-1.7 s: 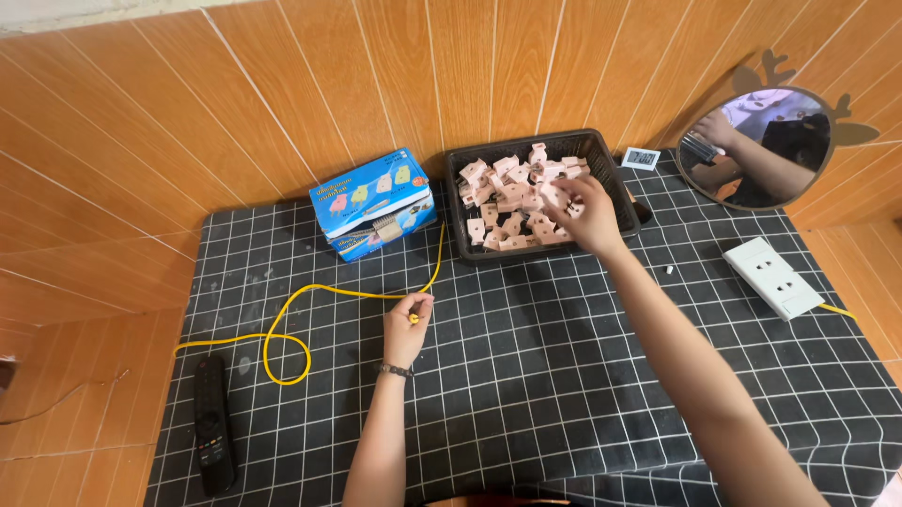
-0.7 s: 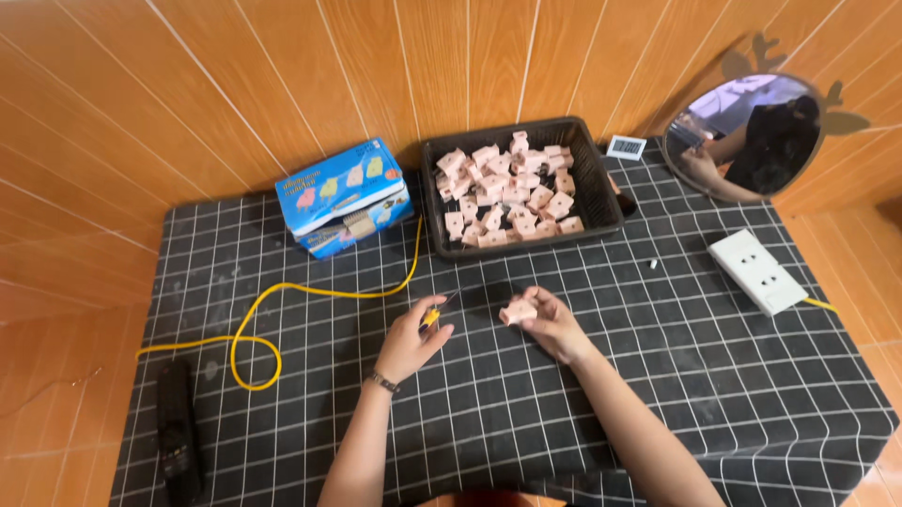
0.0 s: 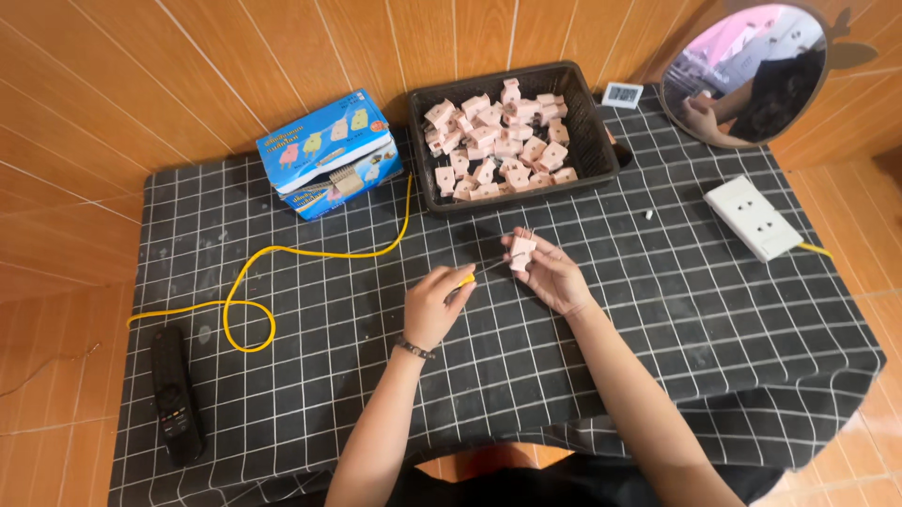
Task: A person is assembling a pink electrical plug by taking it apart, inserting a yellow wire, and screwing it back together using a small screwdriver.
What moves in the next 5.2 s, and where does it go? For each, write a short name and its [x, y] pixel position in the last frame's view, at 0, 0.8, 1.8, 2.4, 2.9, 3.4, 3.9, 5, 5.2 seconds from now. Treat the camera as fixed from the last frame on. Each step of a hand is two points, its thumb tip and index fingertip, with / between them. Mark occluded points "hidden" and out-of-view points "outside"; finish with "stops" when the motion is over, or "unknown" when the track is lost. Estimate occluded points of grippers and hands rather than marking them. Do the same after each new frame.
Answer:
left hand: [472, 283]/[475, 270] [475, 284]/[476, 273] [465, 281]/[474, 279] [461, 282]/[471, 275] [453, 277]/[459, 264] [458, 282]/[453, 256] [453, 282]/[455, 265] [456, 290]/[455, 261] [443, 270]/[455, 279]
right hand: [533, 252]/[514, 226] [533, 244]/[514, 228] [535, 248]/[509, 231] [526, 254]/[517, 232] [523, 258]/[513, 234] stops

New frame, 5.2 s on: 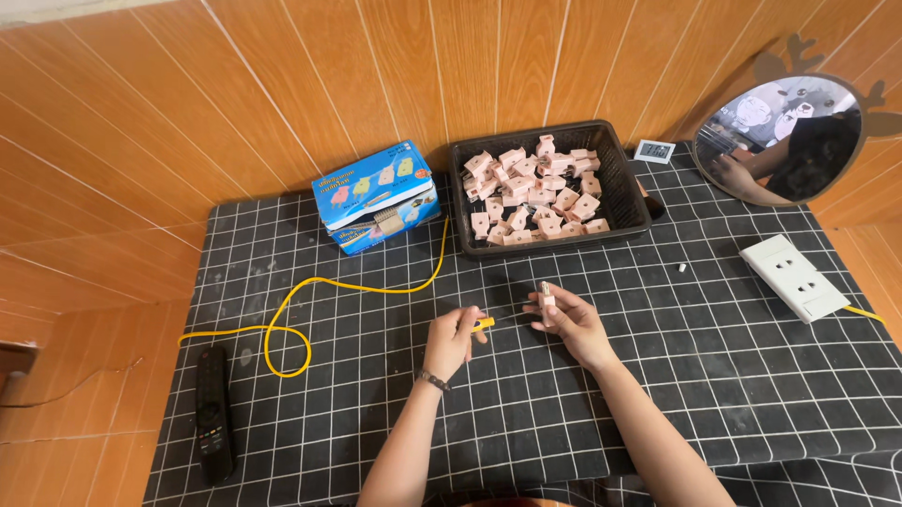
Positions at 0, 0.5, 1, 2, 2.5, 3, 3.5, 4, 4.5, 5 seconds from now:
pink plug casing: [547, 304] [548, 302] [549, 300] [548, 302] [548, 298] [545, 297] [545, 297] [553, 297] [574, 276] hidden
left hand: [473, 309]/[484, 317] [489, 327]/[487, 298] [480, 316]/[487, 309] [490, 324]/[490, 297] [486, 318]/[485, 305] [489, 323]/[492, 311] [492, 326]/[495, 315] [482, 316]/[481, 308] [478, 315]/[474, 306] [476, 313]/[471, 304]
right hand: [548, 307]/[542, 283] [550, 305]/[543, 282] [553, 302]/[544, 280] [552, 302]/[543, 280] [551, 297]/[544, 278] [545, 296]/[544, 279] [546, 295]/[547, 277] [565, 288]/[553, 276] [568, 288]/[566, 268] [544, 280]/[550, 281]

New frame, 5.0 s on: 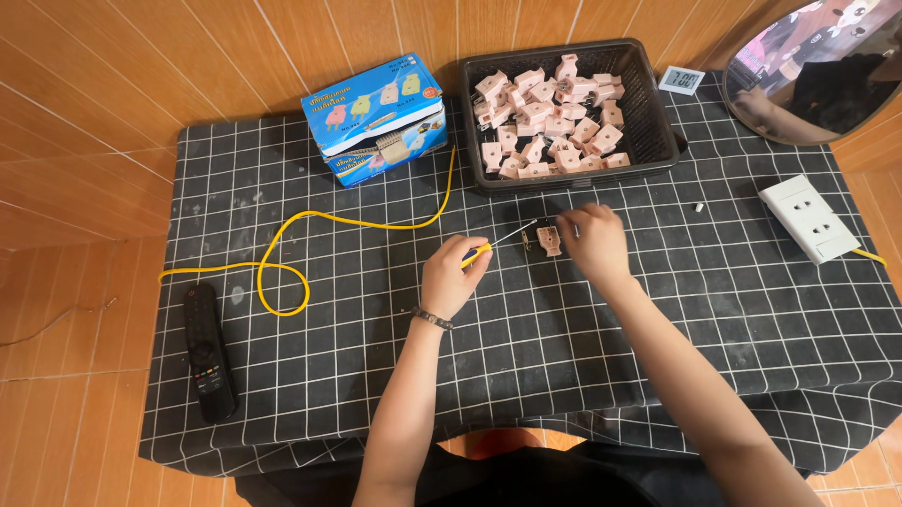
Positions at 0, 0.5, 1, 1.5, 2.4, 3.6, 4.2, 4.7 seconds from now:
hollow pink plug half: [550, 241] [558, 235] [575, 238] [569, 205] stops
right hand: [557, 219]/[563, 220] [564, 220]/[566, 216] [582, 223]/[583, 221] [582, 237]/[576, 238] [563, 228]/[560, 228] [559, 236]/[554, 227] [553, 237]/[550, 235] [551, 239]/[548, 237]

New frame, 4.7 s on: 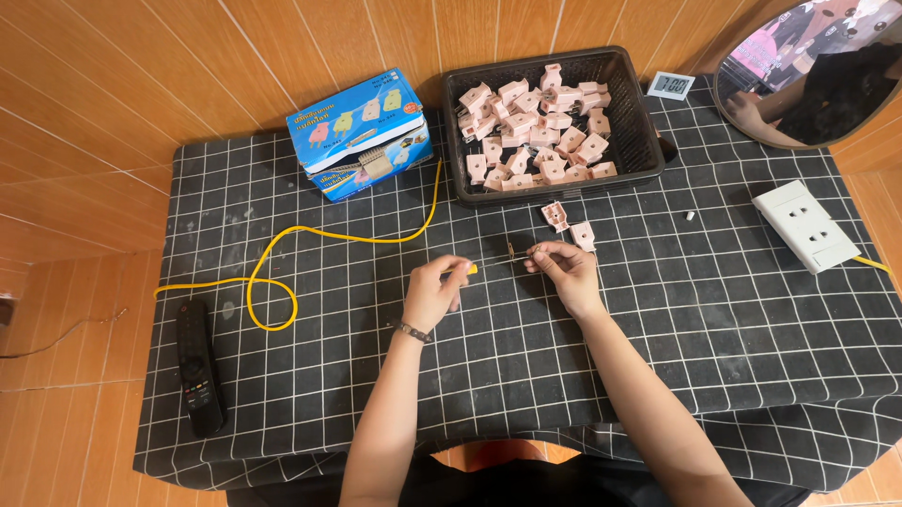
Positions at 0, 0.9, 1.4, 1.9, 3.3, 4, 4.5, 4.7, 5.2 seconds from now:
yellow-handled screwdriver: [469, 269] [470, 274] [477, 270] [473, 268] [466, 271] [466, 270] [444, 253] [457, 262] [452, 265]
left hand: [464, 265]/[469, 265] [464, 262]/[469, 266] [471, 267]/[475, 264] [480, 271]/[478, 261] [468, 274]/[474, 265] [471, 274]/[476, 263] [448, 256]/[440, 249] [463, 261]/[454, 258] [432, 211]/[429, 195]

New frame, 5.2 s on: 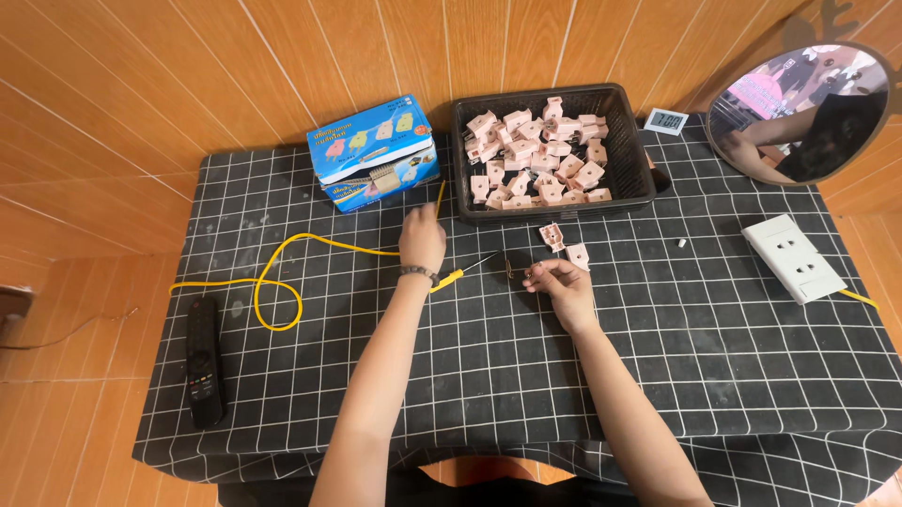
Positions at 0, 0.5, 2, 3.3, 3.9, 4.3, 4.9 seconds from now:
yellow wire: [290, 239] [306, 255] stops
left hand: [436, 225]/[434, 210] [475, 278]/[484, 256] [492, 298]/[508, 283] [446, 279]/[454, 269] [456, 289]/[462, 285] [457, 293]/[462, 286] [449, 292]/[460, 282]
right hand: [535, 267]/[533, 264] [538, 265]/[534, 265] [524, 277]/[523, 273] [530, 274]/[527, 271] [527, 278]/[524, 275] [521, 283]/[519, 280] [516, 285]/[516, 282]

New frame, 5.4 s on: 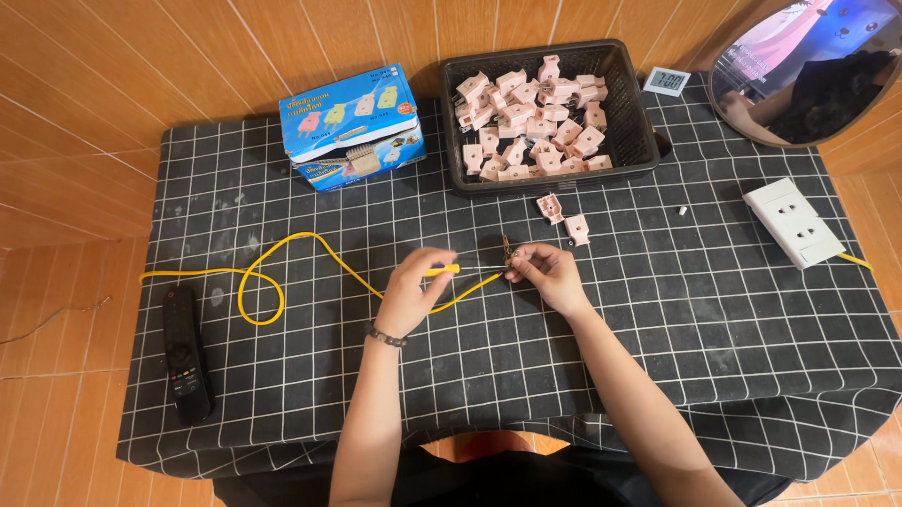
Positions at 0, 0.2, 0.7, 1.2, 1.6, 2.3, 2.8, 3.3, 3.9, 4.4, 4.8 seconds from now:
yellow-handled screwdriver: [450, 269] [451, 272] [461, 273] [460, 272] [460, 266] [468, 291] [457, 275] [455, 274] [455, 274] [461, 274] [471, 277]
metal plug pin: [506, 244] [506, 244] [506, 244] [506, 244] [506, 244] [506, 244] hidden hidden hidden [538, 255] [535, 258]
left hand: [450, 271]/[456, 252] [442, 264]/[450, 246] [459, 272]/[467, 265] [458, 267]/[468, 252] [461, 273]/[468, 261] [487, 296]/[485, 270] [468, 275]/[468, 265] [467, 273]/[467, 263] [466, 273]/[465, 265] [472, 279]/[468, 262] [475, 280]/[478, 269]
right hand: [513, 260]/[513, 258] [514, 259]/[514, 257] [521, 254]/[519, 251] [521, 256]/[519, 252] [530, 247]/[529, 247] [534, 242]/[521, 239] [524, 251]/[520, 236] [522, 248]/[532, 235] [520, 247]/[526, 246] [546, 245]/[545, 244] [544, 246]/[540, 244]

